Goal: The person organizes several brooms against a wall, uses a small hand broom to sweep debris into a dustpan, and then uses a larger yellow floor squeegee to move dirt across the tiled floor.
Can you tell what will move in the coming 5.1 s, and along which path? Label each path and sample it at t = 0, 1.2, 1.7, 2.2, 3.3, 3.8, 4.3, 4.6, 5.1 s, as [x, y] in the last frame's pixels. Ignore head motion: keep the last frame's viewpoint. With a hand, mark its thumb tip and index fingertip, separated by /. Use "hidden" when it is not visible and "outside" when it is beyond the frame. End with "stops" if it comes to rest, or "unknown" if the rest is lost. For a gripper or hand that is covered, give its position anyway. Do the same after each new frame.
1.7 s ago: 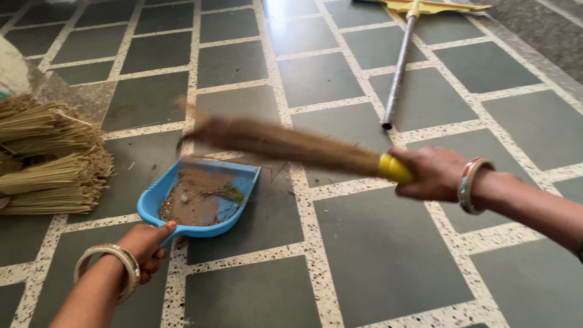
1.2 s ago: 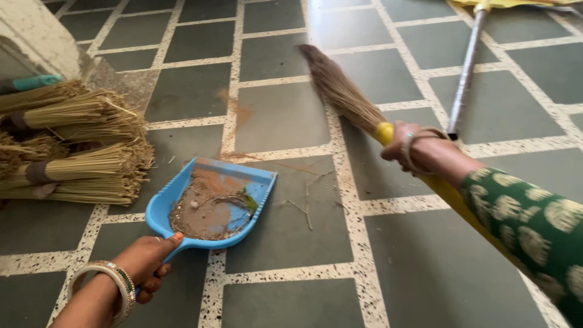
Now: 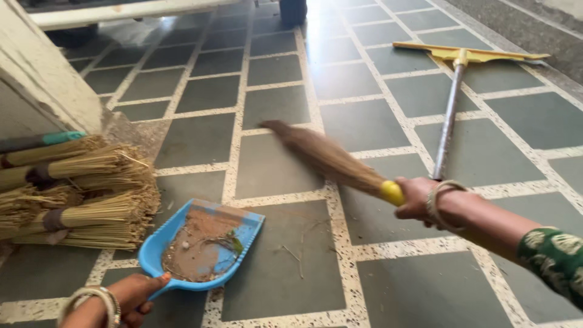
grass broom with yellow handle: [364, 179] [336, 229] [454, 268] [413, 310] outside [483, 304] [509, 282] [544, 248] [493, 266]
blue plastic dustpan: [202, 245] [177, 306] outside outside outside outside outside outside [330, 293]
left hand: [165, 276]/[145, 296] outside outside [245, 326]/outside [252, 325]/outside [261, 305]/[237, 303] [311, 294]/[315, 282] [314, 302]/[313, 290] outside/[233, 298]
right hand: [402, 214]/[399, 193] [391, 251]/[372, 224] [487, 325]/[500, 298] outside outside outside/[537, 324] outside/[544, 311] [577, 321]/outside [547, 325]/[550, 298]

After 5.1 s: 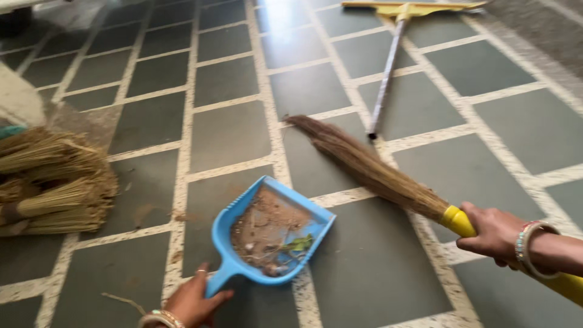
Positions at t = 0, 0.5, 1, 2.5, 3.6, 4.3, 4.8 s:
grass broom with yellow handle: [421, 200] [370, 208] [319, 153] [317, 229] [301, 321] outside [325, 254]
blue plastic dustpan: [271, 232] [249, 234] [140, 309] outside outside outside outside
left hand: [232, 295]/[202, 257] [240, 268]/[228, 277] outside outside outside outside outside
right hand: [458, 239]/[463, 218] [410, 249]/[401, 219] [348, 182]/[355, 160] [349, 272]/[361, 246] outside/[331, 303] outside [335, 307]/[361, 280]

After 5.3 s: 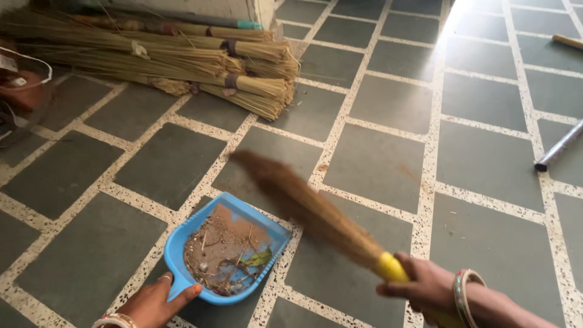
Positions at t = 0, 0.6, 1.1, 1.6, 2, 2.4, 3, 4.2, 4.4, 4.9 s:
grass broom with yellow handle: [360, 248] [411, 211] [364, 256] [408, 227] [388, 273] [527, 298] outside outside outside outside
blue plastic dustpan: [226, 250] [226, 241] [229, 241] [235, 240] [235, 251] [242, 275] [304, 302] [253, 290] [266, 301] [281, 309]
thin bent twig: [268, 205] [242, 225] [245, 223] [247, 226] [267, 244] [286, 260] [320, 290] [263, 276] hidden hidden
left hand: [196, 287]/[169, 286] [196, 276]/[172, 283] [203, 274]/[175, 269] [204, 275]/[177, 277] [207, 285]/[187, 276] [206, 311]/[180, 302] outside/[256, 322] outside/[208, 327] outside outside
right hand: [381, 288]/[392, 274] [417, 247]/[437, 241] [407, 278]/[402, 264] [419, 266]/[436, 255] [424, 320]/[426, 290] outside outside outside outside outside

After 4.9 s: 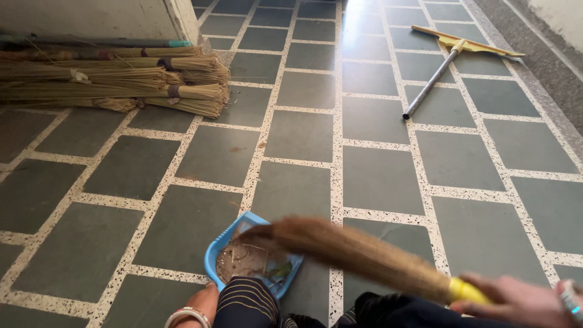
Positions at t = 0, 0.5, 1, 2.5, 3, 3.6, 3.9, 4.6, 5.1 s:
grass broom with yellow handle: [421, 278] [384, 238] [398, 177] [398, 185] [434, 145] [474, 117] [426, 169] [428, 158] [444, 127]
blue plastic dustpan: [251, 256] [220, 257] [211, 258] stops
left hand: [222, 296]/[204, 294] [212, 295]/[190, 302] [202, 292]/[183, 295] [173, 242]/[185, 243] [184, 257]/[189, 263] [183, 249]/[180, 248] [218, 240]/[178, 197] [191, 237]/[193, 244] [202, 257]/[200, 231]
right hand: [461, 299]/[463, 280] [410, 261]/[419, 251] [418, 202]/[432, 185] [428, 207]/[437, 190] [468, 165]/[472, 152] [477, 151]/[478, 129] [460, 188]/[452, 161] [465, 175]/[452, 145] [469, 156]/[461, 126]

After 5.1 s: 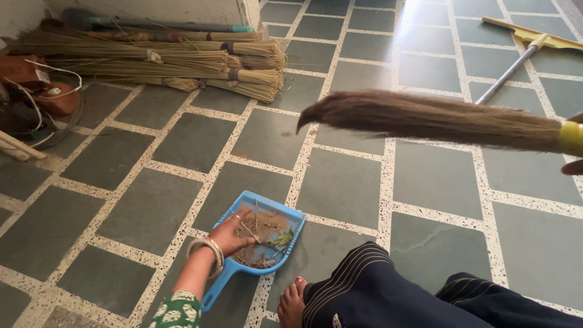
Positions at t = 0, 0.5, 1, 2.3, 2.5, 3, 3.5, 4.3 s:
grass broom with yellow handle: [519, 131] [481, 162] [470, 158] [216, 205] [255, 173] [300, 190] [378, 137] [402, 177]
blue plastic dustpan: [260, 233] [260, 233] [258, 232] [141, 278] [150, 277] [178, 281] [218, 287] [250, 289]
left hand: [252, 233]/[251, 208] [241, 221]/[238, 204] [233, 278]/[219, 261] [139, 314]/[125, 324] [141, 317]/[127, 324] outside outside outside
right hand: [547, 166]/[542, 132] [544, 186]/[532, 154] [543, 175]/[528, 148] [259, 198]/[244, 178] [314, 171]/[293, 150] [343, 191]/[340, 175] [418, 152]/[418, 135] [464, 196]/[452, 173]

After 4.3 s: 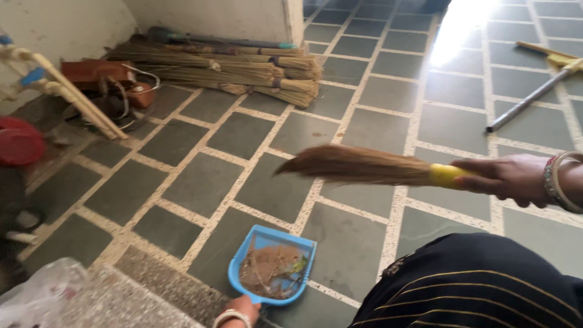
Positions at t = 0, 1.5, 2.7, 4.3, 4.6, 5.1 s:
grass broom with yellow handle: [410, 171] [389, 143] [435, 147] [517, 127] [476, 141] [512, 93]
blue plastic dustpan: [271, 266] [258, 247] [256, 233] [351, 169] [358, 140] [343, 129]
left hand: [257, 305]/[249, 304] [257, 279]/[246, 279] [255, 259]/[242, 253] [339, 173]/[329, 173] [348, 150]/[338, 150] [332, 145]/[323, 144]
right hand: [460, 188]/[455, 171] [448, 175]/[439, 153] [485, 184]/[488, 167] [539, 163]/[552, 144] [509, 170]/[516, 155] [508, 123]/[517, 117]

